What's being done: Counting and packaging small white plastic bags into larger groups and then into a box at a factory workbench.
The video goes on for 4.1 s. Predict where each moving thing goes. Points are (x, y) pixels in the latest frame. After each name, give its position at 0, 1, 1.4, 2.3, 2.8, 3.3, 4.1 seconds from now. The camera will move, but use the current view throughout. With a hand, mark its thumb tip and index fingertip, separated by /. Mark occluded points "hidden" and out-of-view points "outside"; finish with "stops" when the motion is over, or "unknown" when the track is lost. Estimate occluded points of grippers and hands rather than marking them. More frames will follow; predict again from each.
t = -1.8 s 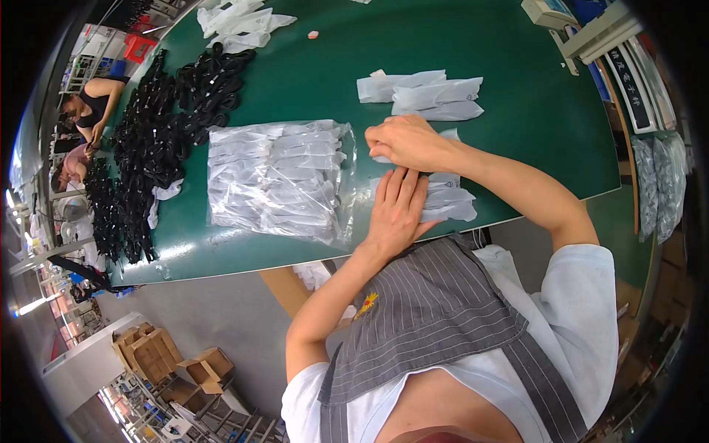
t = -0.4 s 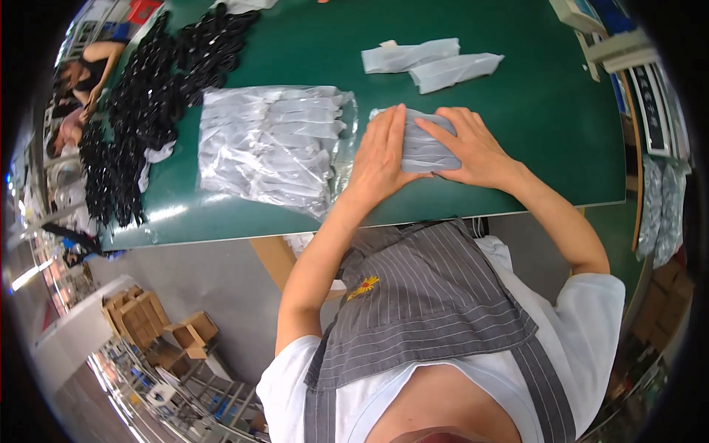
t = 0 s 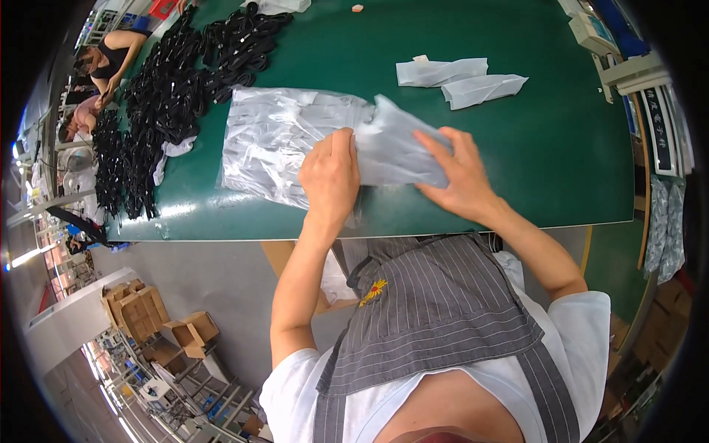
filled white pouch: (482, 90) (453, 118) (442, 142) (452, 129) (447, 131) (459, 176) (446, 187)
filled white pouch: (440, 72) (440, 72) (439, 71) (461, 126) (455, 126) (458, 160) (439, 166)
left hand: (352, 146)/(348, 135) (477, 161)/(488, 135) (455, 156)/(460, 135) (459, 160)/(460, 143) (457, 156)/(457, 139) (461, 186)/(459, 169) (408, 187)/(405, 173)
right hand: (424, 181)/(419, 132) (491, 136)/(488, 120) (468, 79)/(461, 63) outside outside (495, 92)/(508, 66) (465, 152)/(457, 135)

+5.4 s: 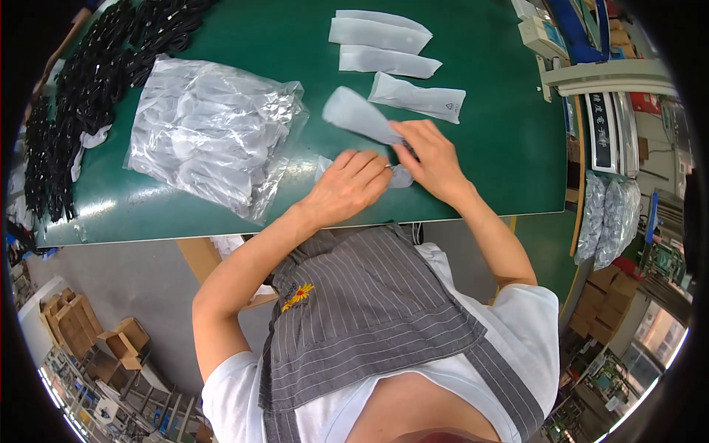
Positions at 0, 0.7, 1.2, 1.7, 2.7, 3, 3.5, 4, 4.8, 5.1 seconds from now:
filled white pouch: (366, 175) (386, 168) (382, 163) (373, 173) (278, 221) hidden hidden hidden hidden hidden
filled white pouch: (363, 119) (390, 153) (387, 141) (374, 150) (258, 204) hidden hidden hidden hidden hidden
filled white pouch: (418, 97) (373, 132) (384, 131) (374, 137) (260, 184) hidden hidden hidden hidden hidden
filled white pouch: (388, 62) (388, 62) (376, 118) (370, 126) (255, 168) hidden hidden hidden hidden hidden
filled white pouch: (377, 35) (377, 35) (377, 35) (361, 113) (241, 158) hidden hidden hidden hidden hidden
left hand: (375, 188)/(385, 172) (386, 176)/(388, 144) (379, 170)/(381, 126) (366, 181)/(365, 118) (221, 200)/(215, 186) (247, 200)/(251, 187) (245, 209)/(250, 192) (253, 206)/(247, 181) (278, 138)/(280, 134) (228, 236)/(234, 229)
right hand: (401, 151)/(394, 129) (414, 110)/(405, 97) (414, 93)/(401, 79) (398, 123)/(382, 114) (312, 207)/(268, 164) (265, 195)/(245, 144) (282, 210)/(270, 174) (250, 193)/(254, 181) (270, 146)/(270, 137) (282, 141)/(281, 134)

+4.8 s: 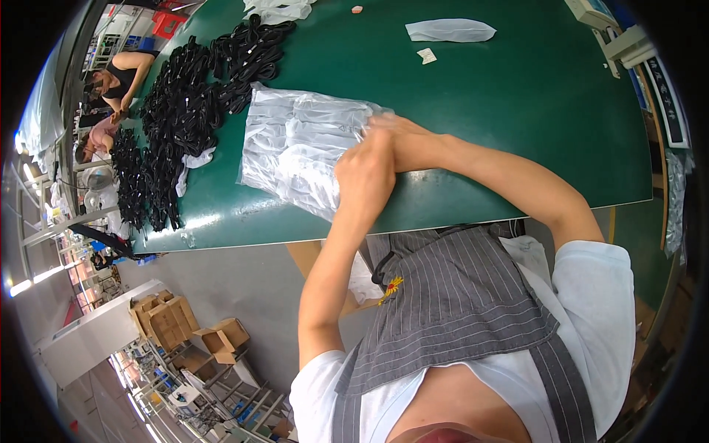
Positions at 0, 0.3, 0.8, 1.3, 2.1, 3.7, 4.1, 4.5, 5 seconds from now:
large clear plastic bag of pouches: (312, 150) (317, 153) (305, 154) (301, 159) (299, 163) hidden hidden hidden hidden
left hand: (382, 147)/(383, 142) (343, 237)/(347, 231) (369, 227)/(392, 236) (366, 232)/(391, 246) (355, 223)/(376, 227) (638, 179)/(627, 167) unknown
right hand: (375, 155)/(373, 147) (385, 149)/(384, 143) (357, 183)/(355, 191) (344, 216)/(343, 218) (365, 170)/(363, 168) unknown

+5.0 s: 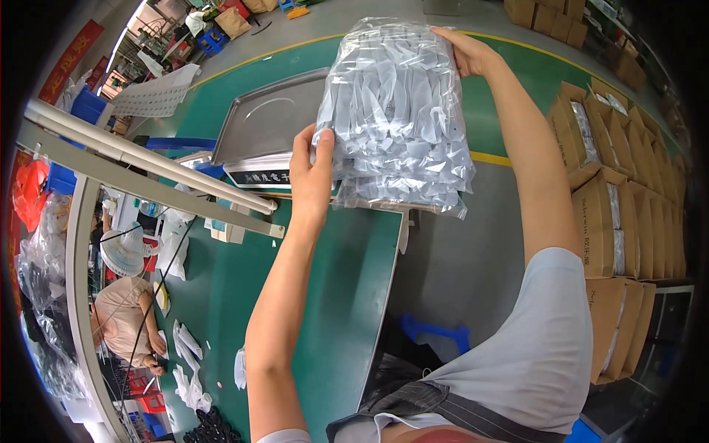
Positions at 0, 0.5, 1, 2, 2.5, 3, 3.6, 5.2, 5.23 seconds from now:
large clear plastic bag of pouches: (393, 97) (407, 94) (415, 99) (391, 135) stops
left hand: (330, 130)/(325, 127) (342, 147)/(332, 144) (345, 146)/(342, 139) outside outside outside (414, 441)/(416, 439) (434, 433)/(425, 438) (434, 435)/(424, 439)
right hand: (432, 30)/(423, 50) (452, 17)/(446, 25) (450, 31)/(454, 42) (278, 383)/(270, 387) outside outside outside stops

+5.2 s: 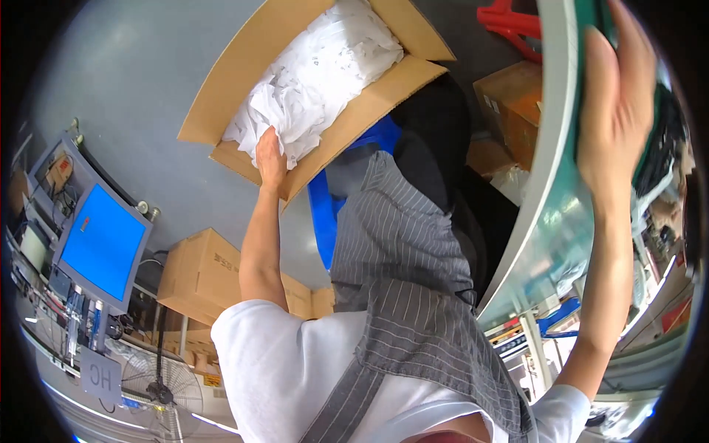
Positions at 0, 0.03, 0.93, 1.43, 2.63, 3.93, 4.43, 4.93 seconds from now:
filled white pouch: (570, 272) (570, 272) (570, 272) (570, 272) (570, 272) (534, 302) (539, 334) (539, 334)
bunch of empty white bags: (277, 114) (277, 112) (283, 282) (538, 370) (525, 319) (523, 327) (532, 347) (532, 347)
left hand: (276, 147)/(273, 126) (274, 147)/(272, 126) (240, 270)/(222, 264) (506, 339)/(523, 337) (532, 309)/(535, 301) (529, 305)/(533, 302) (531, 303)/(535, 293) (547, 329)/(539, 290)

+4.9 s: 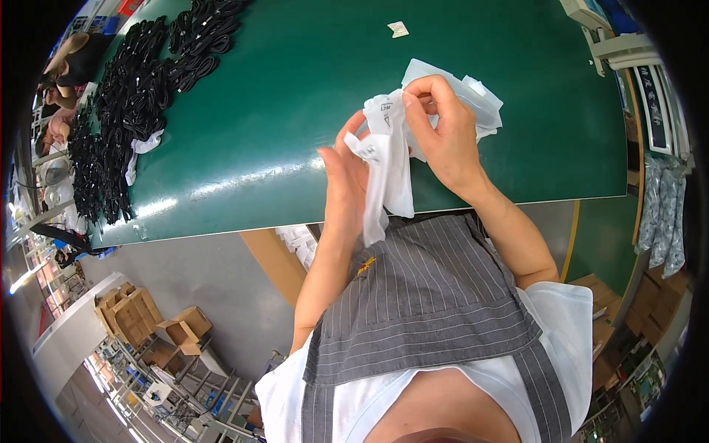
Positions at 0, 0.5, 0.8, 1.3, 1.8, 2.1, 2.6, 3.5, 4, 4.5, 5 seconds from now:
empty white bag: (393, 144) (360, 141) (361, 139) (362, 136) stops
empty white bag: hidden hidden (369, 163) (387, 168) (398, 163) (402, 166) (387, 179) stops
empty white bag: (373, 183) (288, 167) (323, 143) (321, 151) (307, 153) (347, 163) (370, 155) (360, 184) (470, 149) (452, 163) (399, 167)
left hand: (320, 144)/(366, 114) (282, 140)/(277, 129) (357, 132)/(345, 111) (355, 134)/(351, 129) (328, 135)/(336, 142) (361, 153)/(362, 151) (371, 151)/(371, 141) (382, 182)/(369, 152) outside outside (387, 153)/(373, 137)
right hand: (405, 98)/(409, 96) (420, 109)/(423, 104) (409, 120)/(412, 112) (402, 118)/(404, 114) (404, 119)/(408, 114) (398, 126)/(400, 119) (392, 141)/(389, 124) (393, 179)/(397, 159) (535, 96)/(492, 63) (495, 103)/(474, 107) (419, 143)/(423, 138)

